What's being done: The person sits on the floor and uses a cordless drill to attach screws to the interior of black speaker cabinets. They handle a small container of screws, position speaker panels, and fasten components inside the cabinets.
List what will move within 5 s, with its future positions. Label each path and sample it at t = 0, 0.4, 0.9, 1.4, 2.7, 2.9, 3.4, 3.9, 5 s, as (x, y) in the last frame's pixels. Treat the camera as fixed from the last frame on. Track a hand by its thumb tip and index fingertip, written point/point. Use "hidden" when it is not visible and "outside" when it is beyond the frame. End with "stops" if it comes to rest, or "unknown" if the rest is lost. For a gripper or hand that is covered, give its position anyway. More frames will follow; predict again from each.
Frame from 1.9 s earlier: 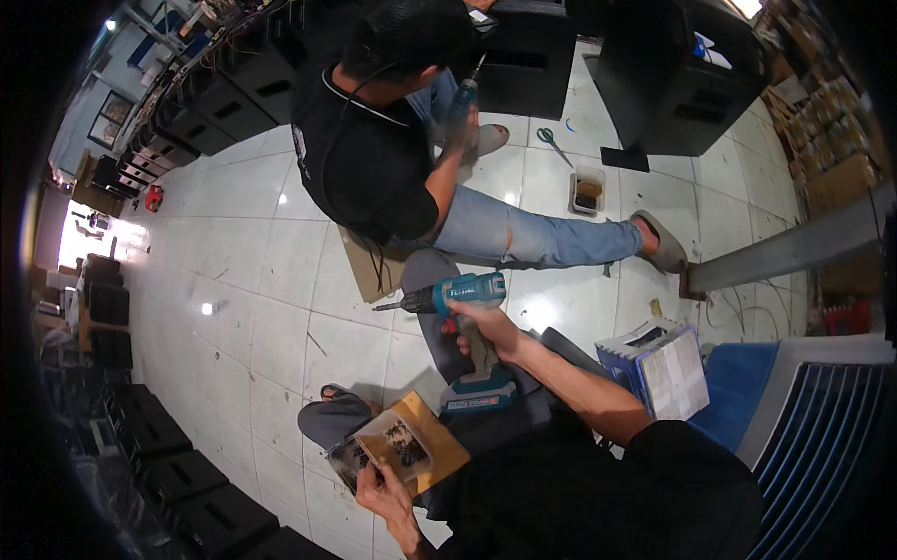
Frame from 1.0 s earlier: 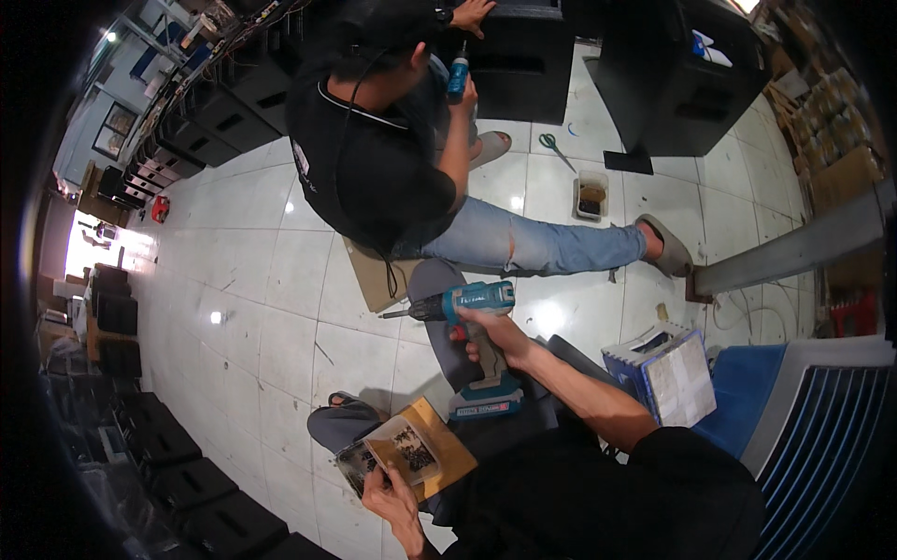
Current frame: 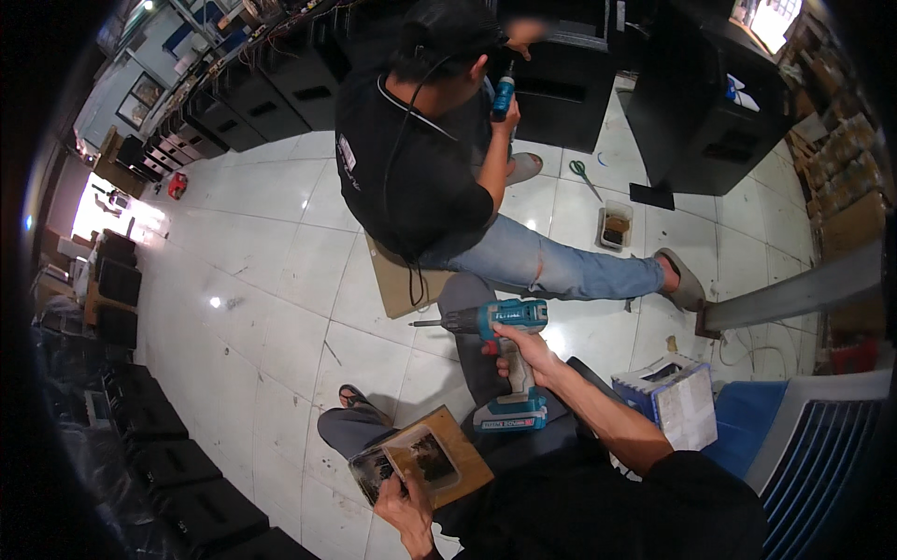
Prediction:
teal and grey cordless drill with large battery: (510, 358) (483, 360) (461, 371) (468, 362) (423, 387) (427, 391) (417, 400) (411, 404) (384, 420)
clear plastic screw containers on a wooden board: (421, 462) (397, 467) (382, 473) (384, 470) (308, 400) (306, 405) (301, 399) (298, 372) (287, 353)
left hand: (406, 475)/(402, 475) (379, 479)/(375, 477) (363, 483)/(365, 485) (373, 481)/(369, 482) (298, 403)/(296, 400) (299, 407)/(296, 406) (290, 400)/(288, 399) (285, 368)/(283, 366) (278, 350)/(276, 346)
right hand: (498, 326)/(492, 336) (467, 329)/(466, 337) (441, 338)/(441, 344) (458, 334)/(456, 342) (434, 361)/(426, 364) (439, 365)/(428, 365) (427, 375)/(427, 375) (426, 389)/(427, 386) (410, 414)/(401, 406)

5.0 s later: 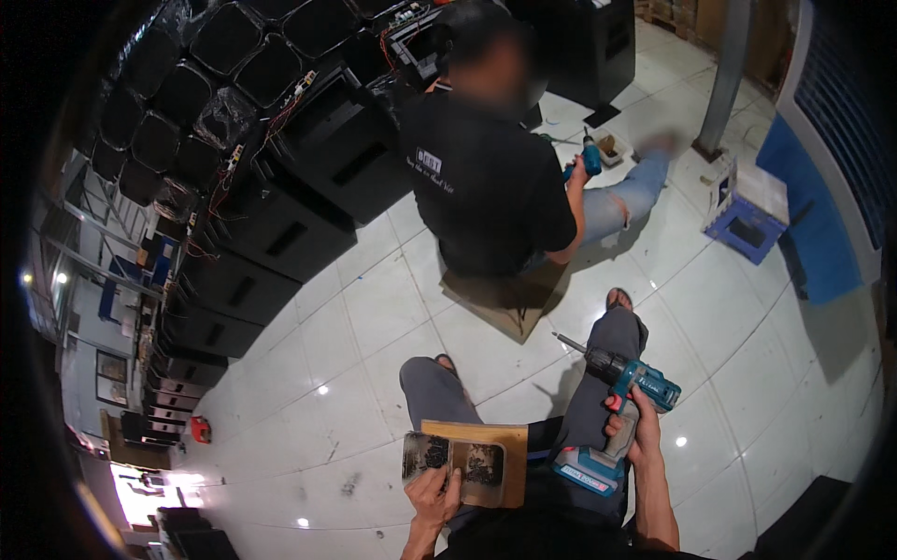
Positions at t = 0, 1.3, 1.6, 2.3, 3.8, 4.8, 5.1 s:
teal and grey cordless drill with large battery: (621, 420) (503, 457) (477, 441) (458, 453) (310, 502) (281, 510) (271, 507)
clear plastic screw containers on a wooden board: (468, 465) (385, 482) (377, 475) (352, 501) (254, 482) (236, 491) (226, 489)
left hand: (456, 471)/(449, 468) (378, 491)/(376, 492) (370, 480)/(366, 481) (338, 510)/(337, 508) (250, 482)/(248, 481) (236, 490)/(234, 489) (227, 491)/(225, 488)
right hand: (638, 386)/(621, 393) (512, 432)/(505, 433) (484, 418)/(477, 420) (460, 433)/(463, 433) (312, 495)/(311, 492) (277, 505)/(277, 501) (269, 502)/(269, 500)

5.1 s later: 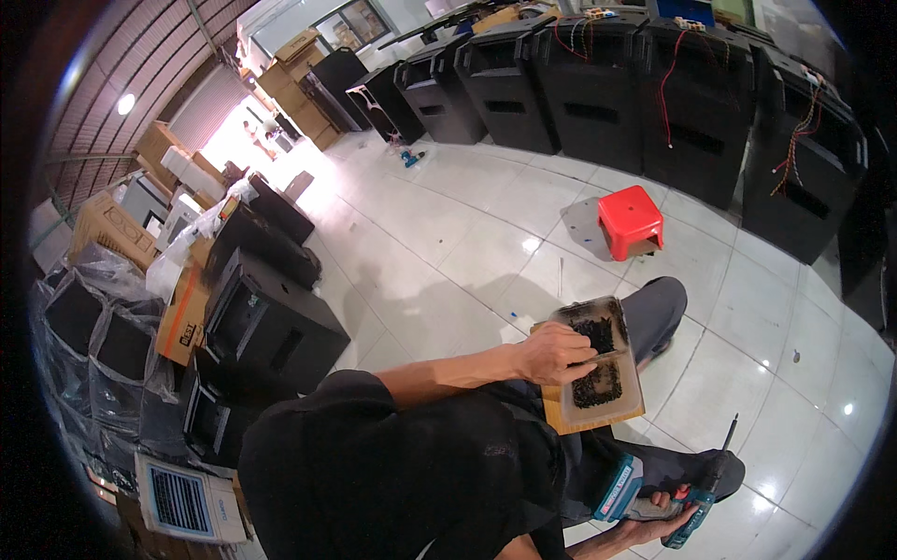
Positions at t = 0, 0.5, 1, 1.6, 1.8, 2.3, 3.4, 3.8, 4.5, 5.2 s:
teal and grey cordless drill with large battery: (662, 504) (550, 428) (480, 339) (404, 237) (394, 184) (378, 169) (360, 137) (374, 125) (391, 110) (395, 117)
clear plastic screw containers on a wooden board: (594, 367) (457, 293) (385, 244) (324, 227) (318, 221) (301, 206) (305, 174) (322, 141) (364, 71) (431, 37)
left hand: (590, 369)/(589, 358) (453, 295)/(453, 287) (386, 246)/(385, 241) (327, 225)/(325, 227) (319, 221)/(317, 222) (300, 207)/(297, 209) (299, 175)/(298, 177) (317, 143)/(315, 145) (367, 70)/(367, 71) (434, 31)/(435, 32)
right hand: (694, 507)/(681, 494) (589, 426)/(578, 419) (504, 325)/(495, 329) (409, 213)/(414, 226) (396, 154)/(401, 165) (382, 147)/(383, 156) (363, 124)/(366, 130) (382, 111)/(384, 115) (400, 98)/(402, 102) (405, 109)/(405, 112)

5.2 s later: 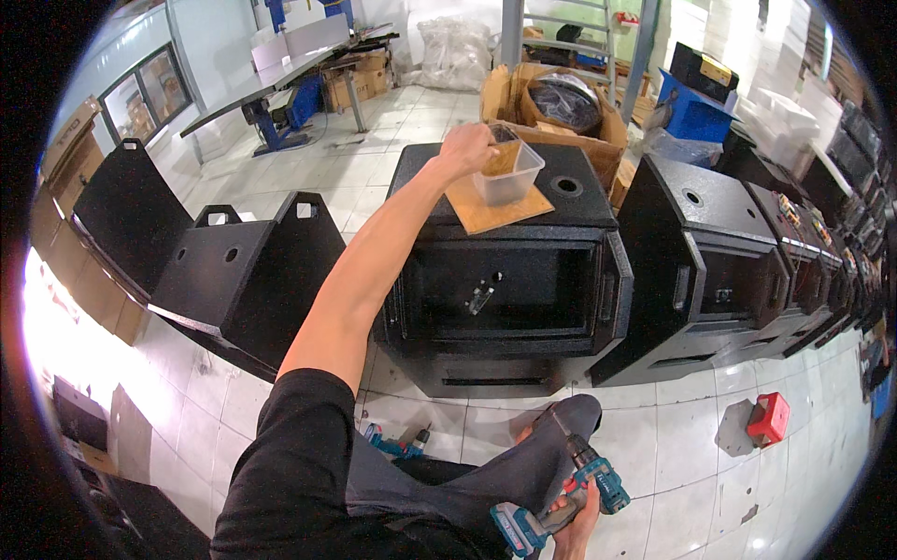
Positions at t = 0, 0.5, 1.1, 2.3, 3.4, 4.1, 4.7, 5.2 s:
teal and grey cordless drill with large battery: (568, 504) (554, 497) (636, 240) (630, 170) (556, 186) (544, 180) stops
clear plastic screw containers on a wooden board: (502, 179) (453, 165) stops
left hand: (496, 152)/(487, 153) (376, 203)/(371, 191) (216, 290)/(199, 293) (221, 291)/(206, 290) (210, 311)/(197, 309) (227, 293)/(212, 288) (201, 295)/(196, 285) (213, 296)/(206, 295)
right hand: (598, 483)/(579, 480) (581, 468)/(561, 467) (620, 257)/(630, 202) (635, 181)/(613, 151) (548, 199)/(541, 157) (463, 244)/(468, 216) (428, 455)/(417, 442) (433, 480)/(432, 471)

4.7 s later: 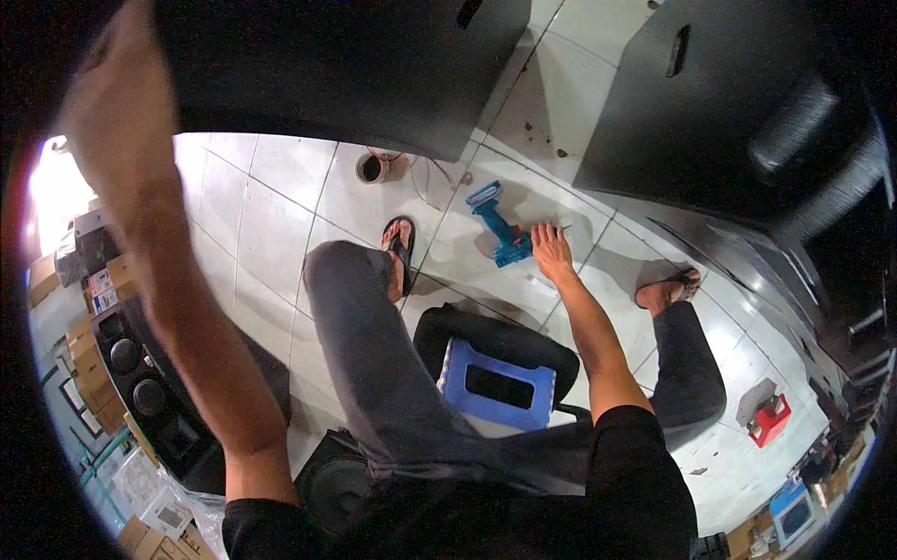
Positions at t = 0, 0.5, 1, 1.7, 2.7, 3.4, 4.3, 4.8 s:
small blue cordless drill: (502, 228) (508, 249) (465, 307) (480, 327) (468, 378) (518, 396) (553, 375) (570, 379)
tape-roll cup of black screws: (371, 168) (371, 168) (394, 160) (408, 155) (303, 300) (325, 511) (589, 420) (672, 471)
right hand: (544, 251)/(538, 228) (537, 286)/(540, 273) (532, 326)/(545, 327) (542, 361)/(546, 370) (528, 328)/(531, 339) (539, 319)/(537, 324) (515, 299)/(512, 300) (547, 327)/(538, 324)

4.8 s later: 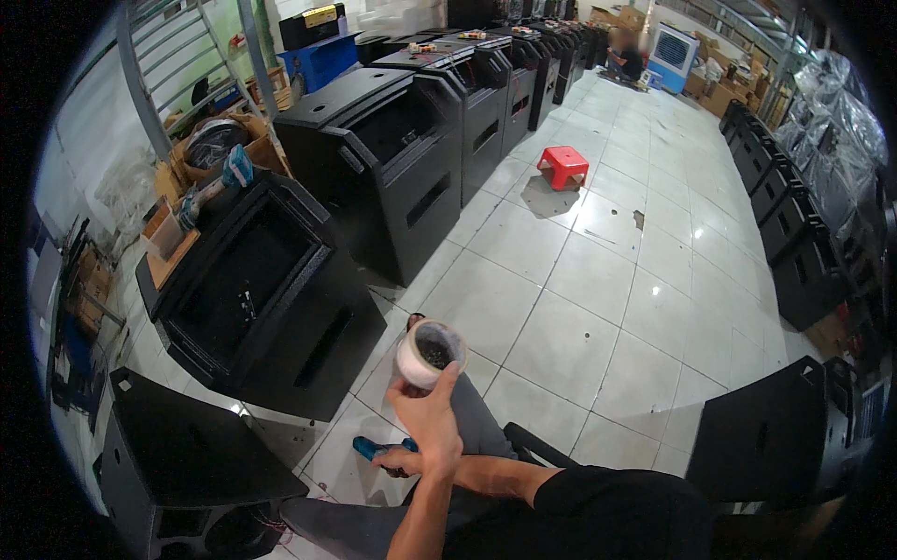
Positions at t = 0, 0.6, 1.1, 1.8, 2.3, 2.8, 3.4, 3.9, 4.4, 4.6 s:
small blue cordless drill: (378, 449) (403, 436) (398, 436) (401, 389) (650, 318) (656, 416) (639, 462) (643, 491) (648, 477) (647, 473)
tape-roll cup of black screws: (430, 354) (454, 340) (456, 335) (367, 367) (379, 383) (425, 360) (505, 309) (596, 313) (612, 317) (607, 314)
left hand: (447, 368)/(410, 370) (469, 348)/(438, 354) (473, 346)/(439, 353) (371, 388)/(359, 388) (373, 403)/(370, 397) (416, 370)/(413, 359) (501, 309)/(493, 309) (595, 321)/(580, 310) (615, 324)/(592, 314) (608, 322)/(585, 312)
right hand: (391, 459)/(399, 463) (405, 444)/(411, 452) (405, 437)/(410, 447) (392, 388)/(395, 406) (628, 330)/(619, 335) (644, 414)/(637, 424) (632, 480)/(633, 484) (665, 503)/(666, 501) (662, 498)/(673, 482) (660, 495)/(671, 478)

